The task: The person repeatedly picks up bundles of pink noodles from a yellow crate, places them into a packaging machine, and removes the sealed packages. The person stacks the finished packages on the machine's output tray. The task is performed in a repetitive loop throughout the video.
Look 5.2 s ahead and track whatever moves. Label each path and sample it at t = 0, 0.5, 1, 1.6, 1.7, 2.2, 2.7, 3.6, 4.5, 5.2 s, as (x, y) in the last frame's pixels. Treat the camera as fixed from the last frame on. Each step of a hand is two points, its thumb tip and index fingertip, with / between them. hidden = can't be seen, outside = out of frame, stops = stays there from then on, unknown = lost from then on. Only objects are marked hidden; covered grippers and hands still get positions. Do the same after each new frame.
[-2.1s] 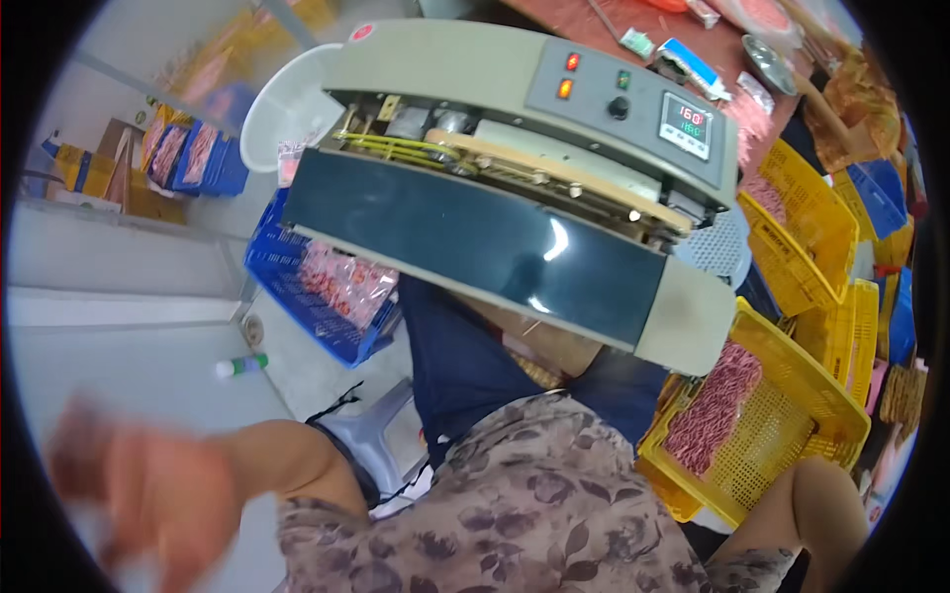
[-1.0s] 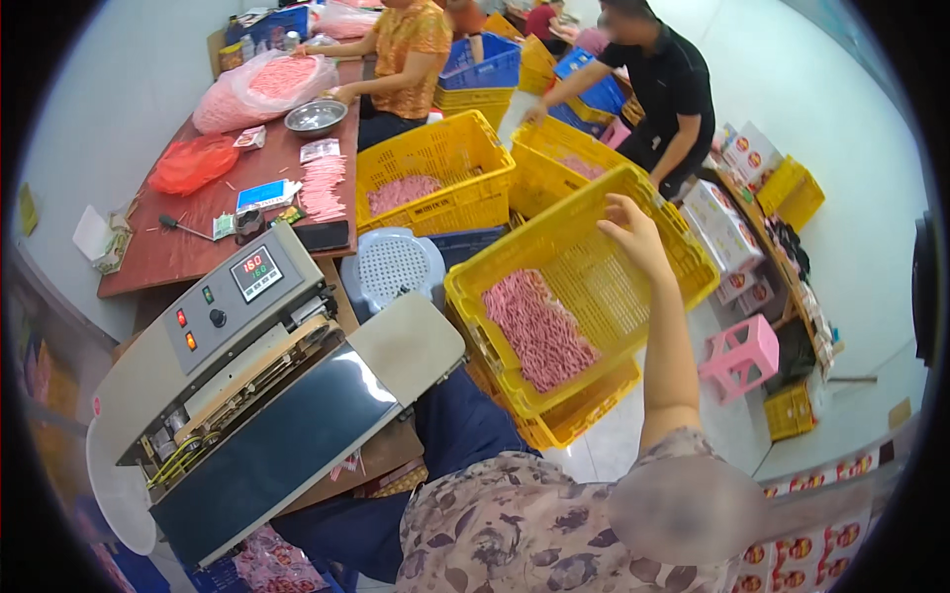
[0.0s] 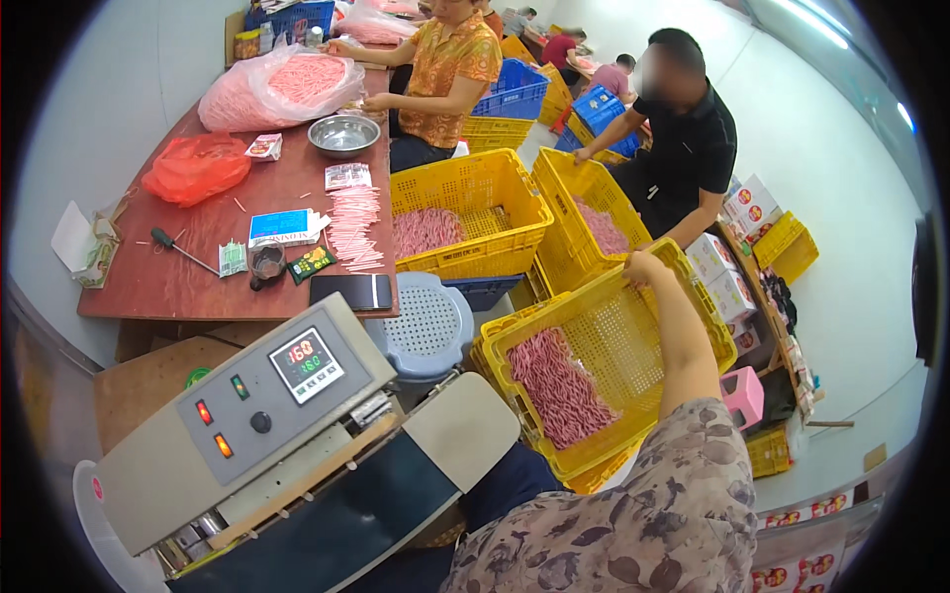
bundle of pink packets: hidden hidden hidden hidden hidden hidden (588, 403) (587, 398) (580, 398) (488, 407)
left hand: (333, 563)/(326, 564) (338, 589)/(332, 592) outside (398, 589)/(394, 591) (398, 587)/(394, 589) (425, 565)/(422, 565) (439, 548)/(437, 547) (444, 533)/(438, 537) (573, 415)/(552, 348) (498, 428)/(455, 401)
right hand: (620, 282)/(624, 282) (628, 350)/(623, 335) (597, 411)/(586, 392) (591, 408)/(582, 390) (590, 410)/(581, 392) (602, 388)/(597, 370) (562, 394)/(582, 374) (573, 384)/(576, 362) (588, 398)/(566, 385) (510, 428)/(516, 336)

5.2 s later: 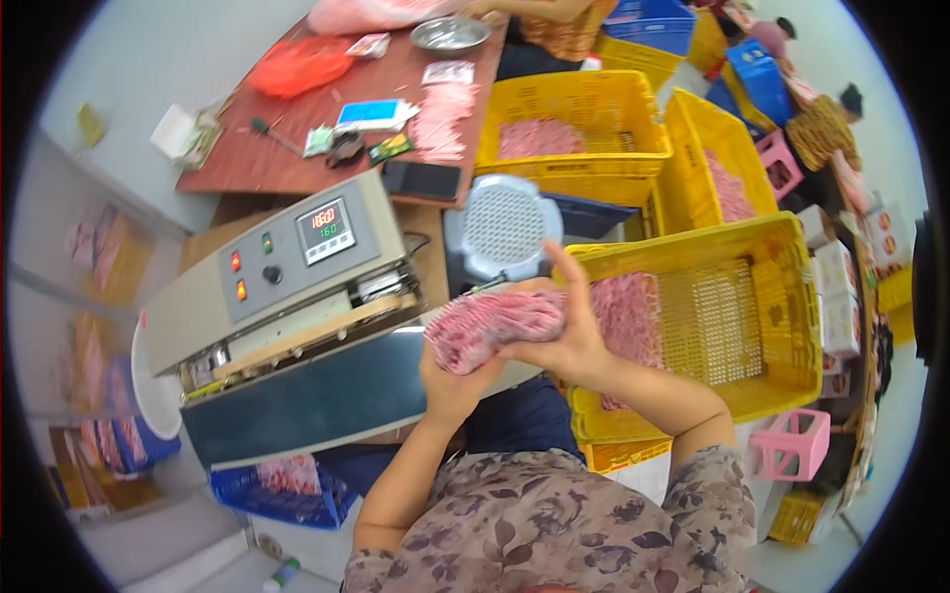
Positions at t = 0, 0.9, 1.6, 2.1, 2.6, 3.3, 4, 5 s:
bundle of pink packets: (493, 325) (475, 363) (485, 368) (470, 376) (491, 361) (487, 359) (464, 340) (454, 316)
left hand: (504, 354)/(468, 307) (465, 372)/(456, 341) (476, 377)/(468, 343) (476, 375)/(469, 341) (475, 374)/(471, 343) (474, 371)/(467, 341) (439, 370)/(421, 348) (418, 336)/(418, 338)
right hand: (506, 357)/(543, 252) (490, 368)/(479, 312) (511, 375)/(493, 327) (503, 365)/(502, 359) (485, 153)/(486, 152) (525, 381)/(516, 291) (474, 356)/(471, 325) (456, 327)/(448, 300)

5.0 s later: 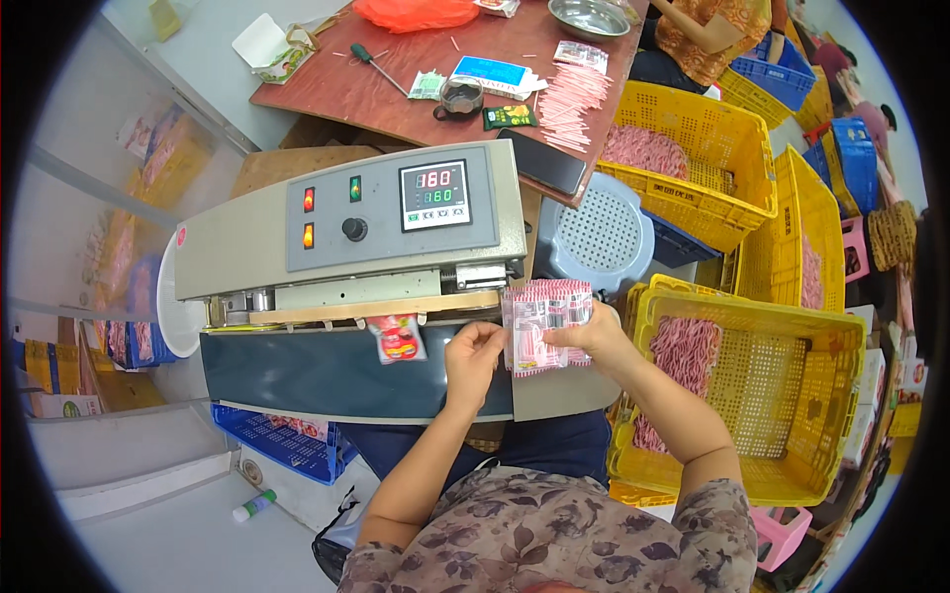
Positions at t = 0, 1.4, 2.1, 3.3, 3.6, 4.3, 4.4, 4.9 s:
small clear packet of pink sticks: hidden (500, 335) (354, 340) (354, 340) hidden hidden hidden hidden
small clear packet of pink sticks: hidden hidden (481, 338) (259, 345) (259, 345) hidden hidden hidden
small clear packet of pink sticks: hidden hidden hidden hidden hidden (474, 332) (453, 338) (453, 338)
left hand: (501, 332)/(499, 333) (491, 331)/(493, 330) (453, 333)/(452, 335) (478, 335)/(478, 335) (500, 331)/(509, 333) (442, 336)/(443, 335) (449, 342)/(448, 341) (429, 338)/(430, 345)

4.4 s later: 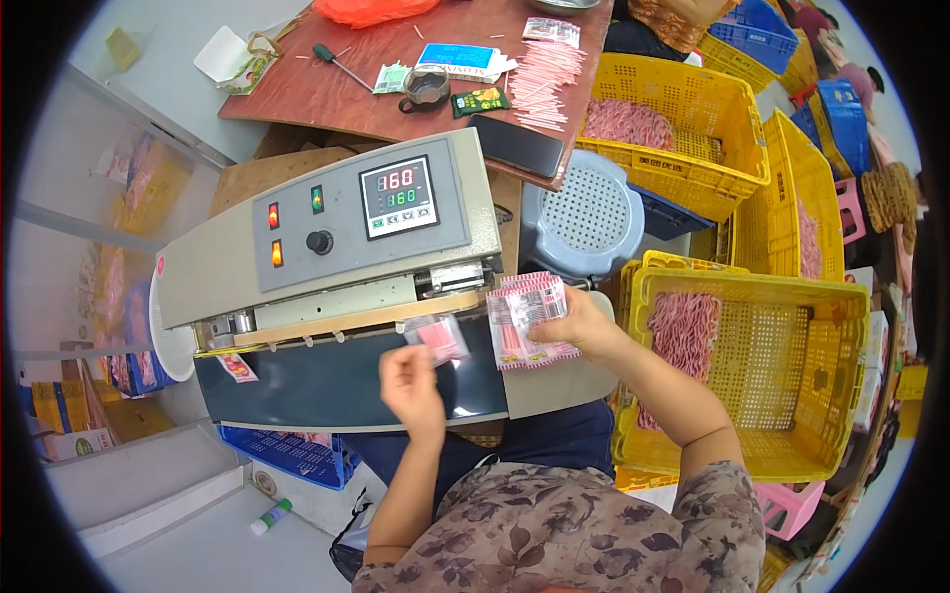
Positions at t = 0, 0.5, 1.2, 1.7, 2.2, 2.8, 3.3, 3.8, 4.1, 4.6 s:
small clear packet of pink sticks: hidden hidden hidden (455, 336) (344, 350) (344, 350) (344, 350) hidden hidden hidden
small clear packet of pink sticks: hidden hidden hidden hidden hidden (474, 333) (357, 349) (357, 349) (357, 349) hidden
small clear packet of pink sticks: hidden hidden hidden hidden hidden hidden hidden (460, 336) (369, 366) (369, 366)
left hand: (435, 344)/(433, 344) (414, 342)/(415, 348) (414, 343)/(415, 339) (423, 336)/(421, 332) (495, 331)/(497, 333) (444, 332)/(445, 333) (506, 335)/(505, 332) (431, 331)/(430, 329) (511, 335)/(510, 334) (409, 342)/(411, 340)
right hand: (532, 336)/(521, 297) (530, 338)/(519, 301) (528, 335)/(520, 300) (519, 339)/(513, 309) (522, 340)/(522, 308) (535, 336)/(525, 305) (522, 321)/(518, 310) (533, 307)/(530, 305) (523, 315)/(526, 311) (627, 335)/(625, 327)

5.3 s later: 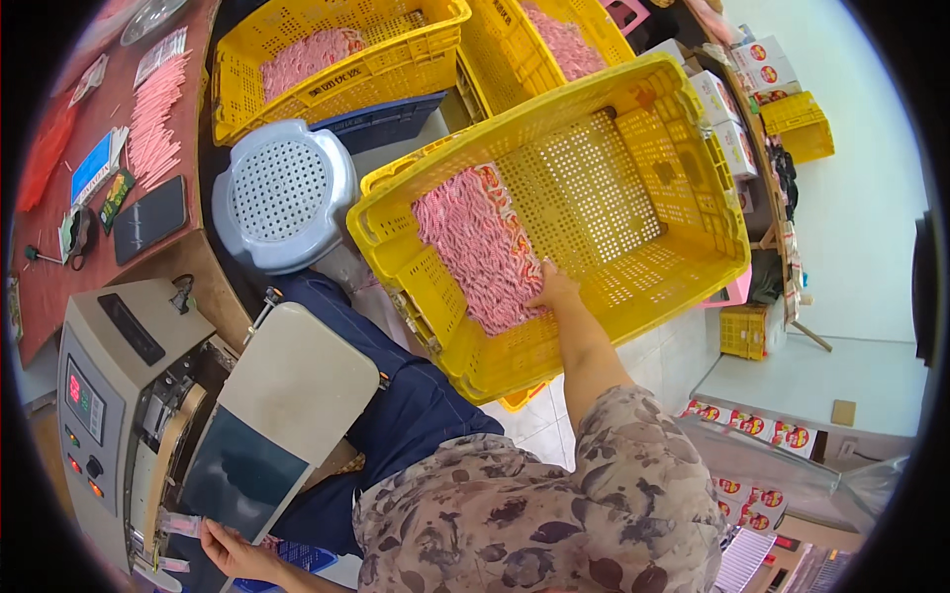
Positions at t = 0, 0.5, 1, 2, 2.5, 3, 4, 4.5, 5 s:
bundle of pink packets: (534, 289) (546, 283) (555, 273) (279, 412) (290, 396) (291, 407) (258, 376) (248, 381) (249, 385)
small clear packet of pink sticks: (181, 523) (177, 549) hidden hidden hidden hidden hidden hidden hidden
small clear packet of pink sticks: hidden hidden hidden hidden hidden hidden (234, 425) (191, 502) (191, 502)
small clear packet of pink sticks: hidden hidden hidden hidden hidden hidden hidden (237, 402) (202, 468)
left hand: (207, 524)/(205, 520) (207, 505)/(205, 500) (213, 516)/(211, 511) (305, 425)/(256, 402) (304, 421)/(256, 392) (291, 424)/(262, 399) (214, 438)/(216, 437) (232, 408)/(235, 407) (232, 424)/(233, 419)
right hand: (532, 308)/(547, 265) (554, 284)/(563, 257) (552, 270)/(558, 251) (297, 445)/(241, 383) (320, 421)/(256, 359) (311, 413)/(261, 386) (264, 393)/(246, 350) (256, 401)/(237, 357) (255, 406)/(234, 366)

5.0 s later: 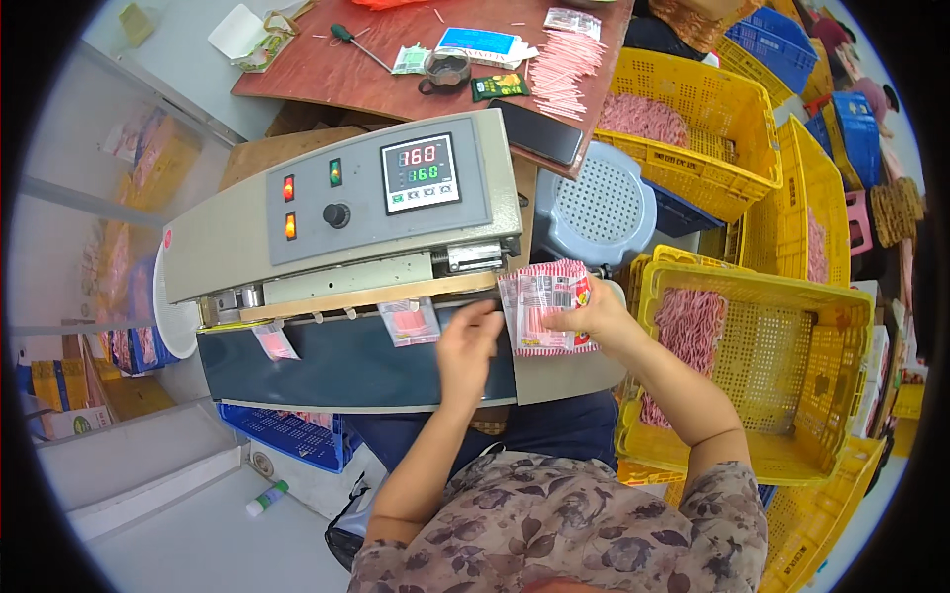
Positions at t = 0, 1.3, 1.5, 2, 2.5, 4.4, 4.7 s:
bundle of pink packets: (549, 308) (495, 337) (504, 337) (525, 313) (530, 312) (538, 356) (565, 361)
small red printed packet: hidden hidden hidden hidden hidden (248, 373) (495, 359)
left hand: (485, 318)/(483, 316) (492, 348)/(482, 317) (494, 347)/(494, 315) (505, 346)/(520, 317) (493, 326)/(492, 325) (258, 384)/(254, 373) (488, 376)/(483, 358)
right hand: (546, 325)/(543, 286) (501, 366)/(503, 324) (506, 358)/(506, 324) (504, 341)/(507, 305) (534, 340)/(532, 306) (545, 370)/(539, 332) (568, 378)/(566, 327)

